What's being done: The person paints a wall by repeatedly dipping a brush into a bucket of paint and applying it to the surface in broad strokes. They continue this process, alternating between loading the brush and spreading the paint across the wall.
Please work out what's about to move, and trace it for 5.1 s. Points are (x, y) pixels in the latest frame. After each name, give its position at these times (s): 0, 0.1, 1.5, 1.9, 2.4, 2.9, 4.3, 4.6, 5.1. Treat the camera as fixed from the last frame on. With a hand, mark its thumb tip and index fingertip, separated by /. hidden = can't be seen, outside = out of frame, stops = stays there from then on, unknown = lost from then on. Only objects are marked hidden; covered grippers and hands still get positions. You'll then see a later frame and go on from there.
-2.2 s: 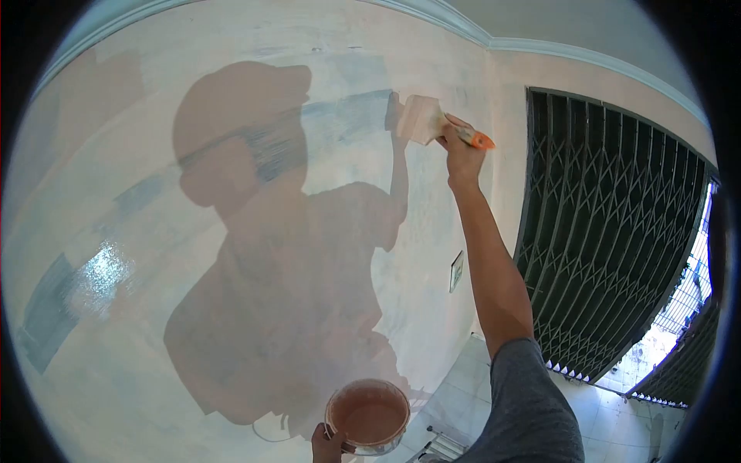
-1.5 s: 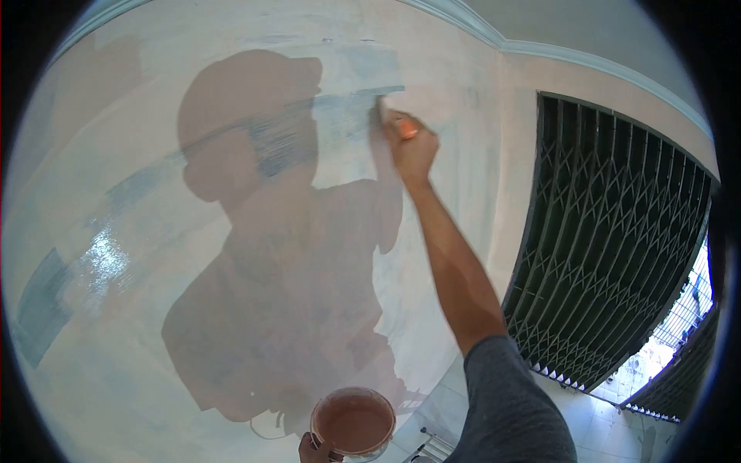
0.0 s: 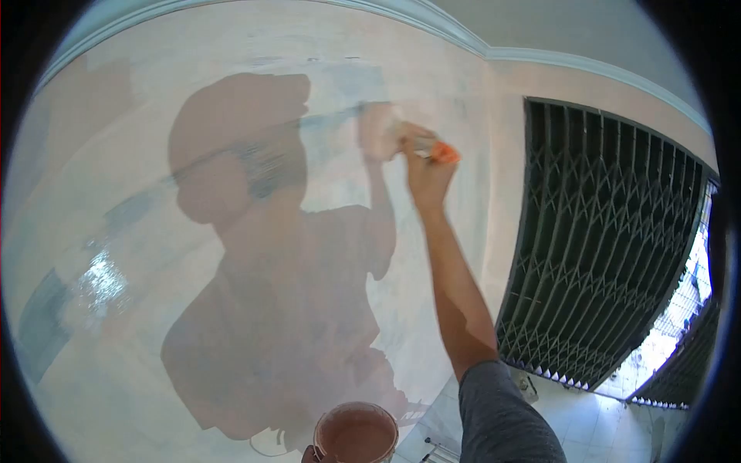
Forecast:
wide paintbrush with orange handle: (408, 139) (424, 127) (409, 116) (267, 225) (427, 144) (256, 248) (373, 326) (351, 432) (340, 438)
small bucket of pink paint: (355, 436) (355, 436) (356, 441) (361, 442) (350, 447) (356, 443) (336, 445) (333, 441) (345, 444)
left hand: (330, 450)/(323, 456) (330, 451)/(323, 457) (332, 460)/(327, 456) (334, 459)/(330, 454) (327, 462)/(321, 460) (332, 461)/(327, 456) outside outside outside
right hand: (405, 139)/(406, 128) (419, 127)/(420, 118) (404, 115)/(406, 109) (273, 220)/(277, 202) (422, 143)/(427, 136) (261, 251)/(259, 233) (376, 334)/(378, 318) (352, 434)/(348, 427) (346, 440)/(342, 438)

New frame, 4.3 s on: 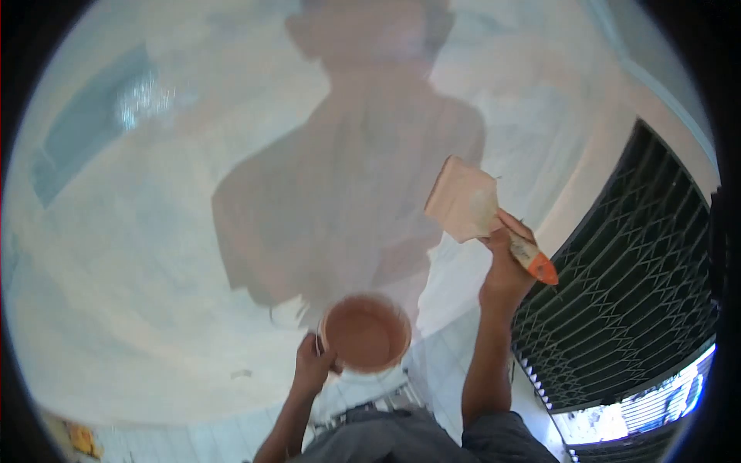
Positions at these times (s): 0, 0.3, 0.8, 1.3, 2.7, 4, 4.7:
wide paintbrush with orange handle: (491, 220) (399, 325) (365, 330) (398, 327) (414, 331) (573, 89) (541, 23)
small bucket of pink paint: (366, 335) (365, 330) (375, 338) (374, 334) (384, 338) (383, 337) (367, 334)
left hand: (336, 348)/(328, 348) (340, 351)/(331, 347) (350, 358)/(340, 353) (350, 352)/(340, 349) (357, 351)/(350, 347) (354, 348)/(347, 344) (340, 349)/(329, 347)
right hand: (490, 228)/(498, 215) (400, 327)/(398, 319) (371, 334)/(367, 331) (398, 332)/(397, 321) (414, 334)/(412, 325) (579, 93)/(578, 87) (544, 21)/(544, 12)

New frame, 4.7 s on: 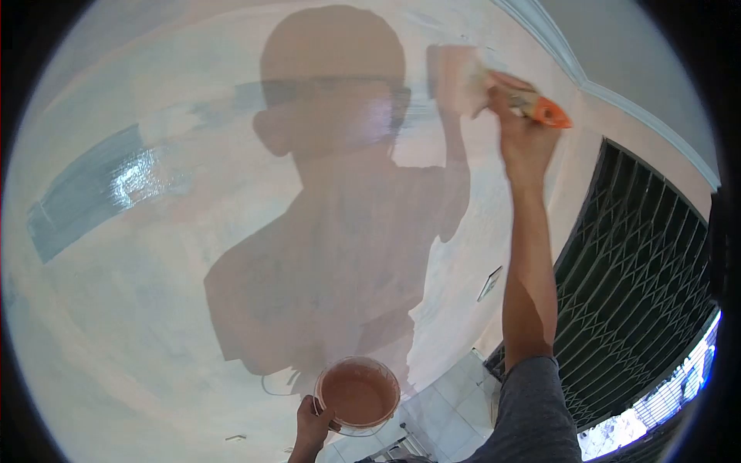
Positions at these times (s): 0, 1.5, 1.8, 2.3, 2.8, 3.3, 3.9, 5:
wide paintbrush with orange handle: (493, 90) (509, 102) (462, 102) (496, 118) (501, 104) (449, 104) (481, 104) (437, 142)
small bucket of pink paint: (358, 395) (359, 400) (360, 400) (356, 402) (354, 403) (353, 403) (348, 404) (345, 404)
right hand: (496, 88)/(496, 77) (505, 98)/(508, 93) (467, 101)/(469, 91) (493, 114)/(497, 108) (493, 100)/(496, 92) (441, 100)/(448, 91) (474, 99)/(479, 93) (427, 139)/(432, 130)

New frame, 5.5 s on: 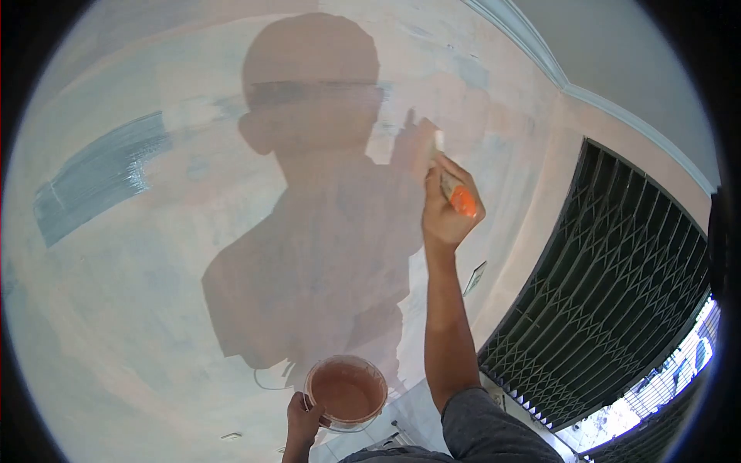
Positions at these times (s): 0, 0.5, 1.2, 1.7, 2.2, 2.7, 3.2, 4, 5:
wide paintbrush with orange handle: (446, 177) (504, 154) (499, 145) (472, 153) (437, 179) (512, 124) (508, 112) (482, 111) (462, 140)
right hand: (433, 170)/(439, 160) (503, 154)/(506, 148) (497, 144)/(501, 139) (467, 152)/(471, 145) (427, 174)/(434, 162) (510, 121)/(513, 117) (505, 110)/(508, 105) (479, 109)/(482, 102) (453, 139)/(456, 132)

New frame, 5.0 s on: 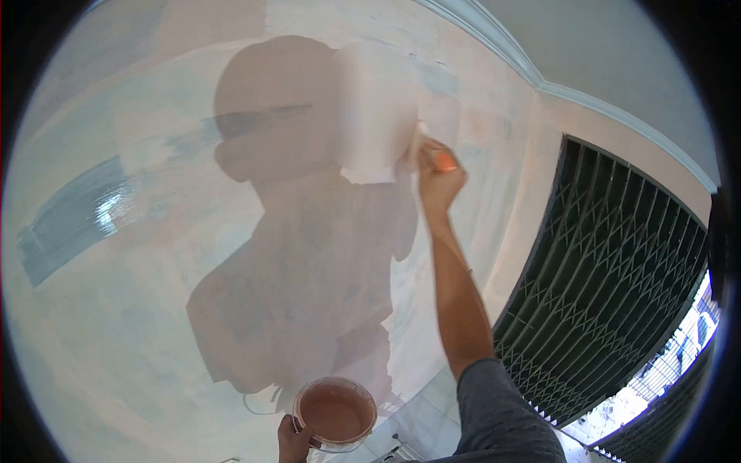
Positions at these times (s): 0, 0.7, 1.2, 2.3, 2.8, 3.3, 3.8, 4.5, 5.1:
wide paintbrush with orange handle: (431, 152) (421, 170) (353, 224) (295, 308) (364, 382) (339, 399) (351, 400) (386, 385) (398, 345)
small bucket of pink paint: (336, 413) (335, 415) (340, 416) (334, 414) (336, 407) (342, 409) (341, 410) (347, 405) (352, 392)
left hand: (312, 428)/(305, 424) (312, 429)/(305, 426) (316, 429)/(306, 428) (312, 428)/(302, 428) (314, 423)/(305, 423) (324, 428)/(314, 426) (324, 429)/(314, 426) (324, 418)/(318, 415) (325, 405)/(318, 404)
right hand: (420, 152)/(423, 144) (415, 168)/(419, 161) (333, 212)/(341, 196) (299, 313)/(298, 300) (365, 385)/(363, 378) (342, 402)/(338, 400) (348, 404)/(348, 399) (393, 382)/(392, 378) (413, 343)/(408, 338)

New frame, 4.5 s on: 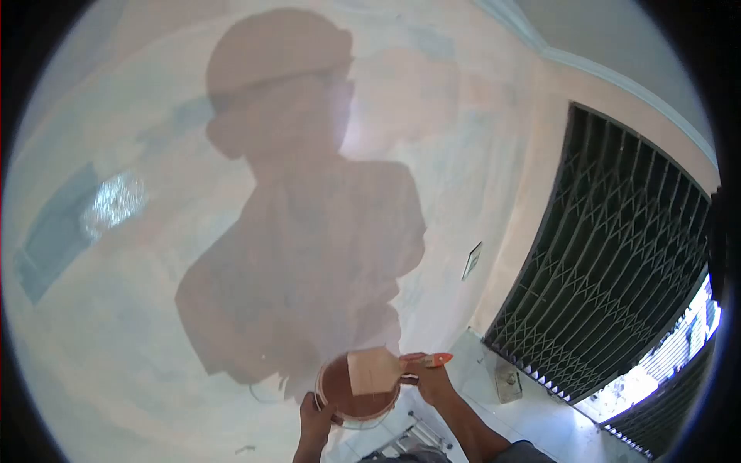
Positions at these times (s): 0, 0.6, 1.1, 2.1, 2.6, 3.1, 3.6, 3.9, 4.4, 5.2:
wide paintbrush with orange handle: (397, 367) (408, 325) (427, 274) (442, 24) (482, 45) (416, 12) (450, 28) outside (444, 35) (502, 71)
small bucket of pink paint: (358, 389) (362, 376) (364, 371) (347, 380) (345, 379) (349, 381) (347, 388) (345, 388) stops
left hand: (334, 404)/(329, 401) (335, 391)/(328, 390) (337, 387)/(330, 385) (323, 399)/(317, 396) (322, 394)/(313, 398) (325, 398)/(318, 397) (322, 405)/(316, 403) (320, 406)/(314, 402) (317, 409)/(310, 406) (318, 405)/(309, 408)
right hand: (404, 364)/(403, 360) (424, 322)/(418, 317) (450, 272)/(443, 265) (444, 21)/(445, 18) (478, 40)/(481, 37) (420, 9)/(421, 5) (445, 23)/(449, 19) outside (438, 30)/(441, 25) (499, 68)/(501, 64)

